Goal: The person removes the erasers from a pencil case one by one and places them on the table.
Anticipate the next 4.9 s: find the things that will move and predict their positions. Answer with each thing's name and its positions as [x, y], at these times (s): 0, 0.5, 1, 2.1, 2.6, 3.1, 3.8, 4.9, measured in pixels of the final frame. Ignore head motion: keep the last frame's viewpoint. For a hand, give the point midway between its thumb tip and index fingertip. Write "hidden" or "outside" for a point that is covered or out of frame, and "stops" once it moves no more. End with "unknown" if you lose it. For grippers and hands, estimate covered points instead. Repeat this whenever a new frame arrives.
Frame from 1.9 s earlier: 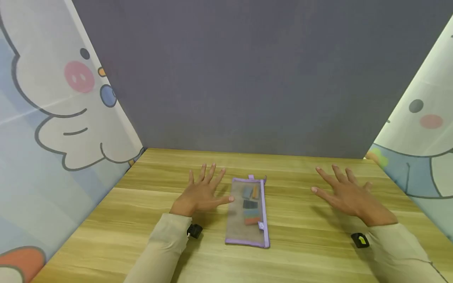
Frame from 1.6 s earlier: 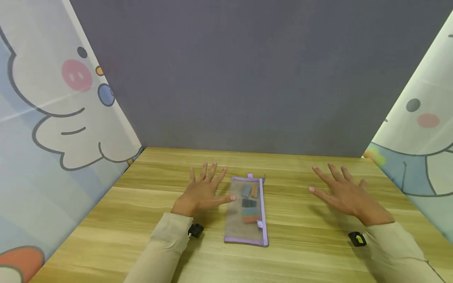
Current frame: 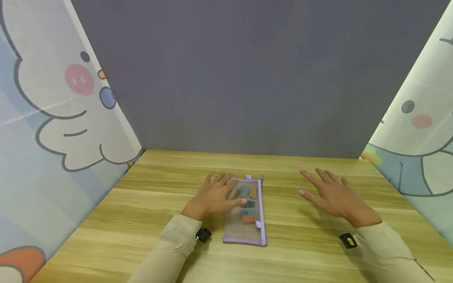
left hand: [242, 193] [244, 193] [242, 194] [245, 200] [247, 203] [249, 206] [254, 206] [258, 210]
right hand: [304, 183] [303, 185] [300, 186] [294, 194] [286, 200] [276, 198] [266, 196] [265, 188]

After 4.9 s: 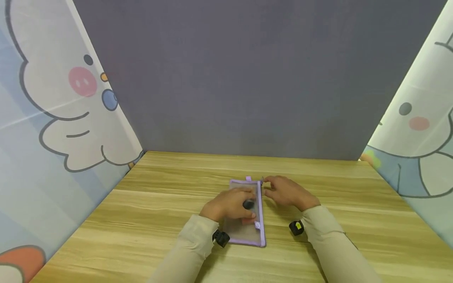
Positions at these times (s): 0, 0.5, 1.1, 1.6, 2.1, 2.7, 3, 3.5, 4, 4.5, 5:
right hand: [264, 188] [263, 188] [264, 187] [263, 189] [265, 193] [267, 195] stops

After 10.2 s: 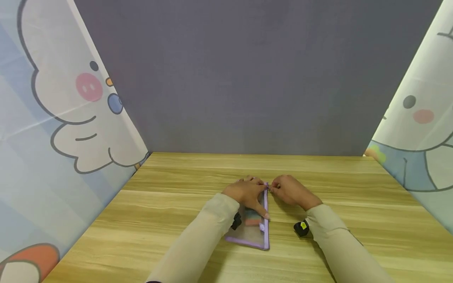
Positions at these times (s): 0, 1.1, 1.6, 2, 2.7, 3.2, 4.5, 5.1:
right hand: [272, 193] [271, 194] [271, 200] [272, 200] [274, 200] [272, 201] stops

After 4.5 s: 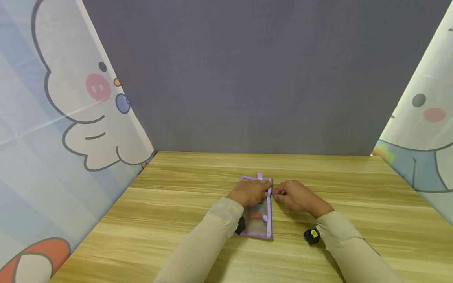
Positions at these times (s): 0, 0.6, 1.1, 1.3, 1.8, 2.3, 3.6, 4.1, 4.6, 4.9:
right hand: [276, 200] [276, 203] [276, 206] [276, 206] [276, 208] [277, 210] [278, 224] [280, 232] [279, 240] [280, 243]

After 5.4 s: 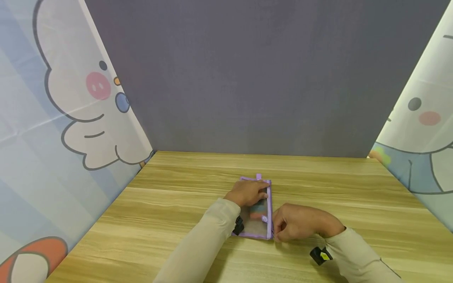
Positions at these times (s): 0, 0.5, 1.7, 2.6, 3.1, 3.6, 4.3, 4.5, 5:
right hand: [281, 247] [281, 249] [284, 247] [276, 236] [277, 231] [276, 228] stops

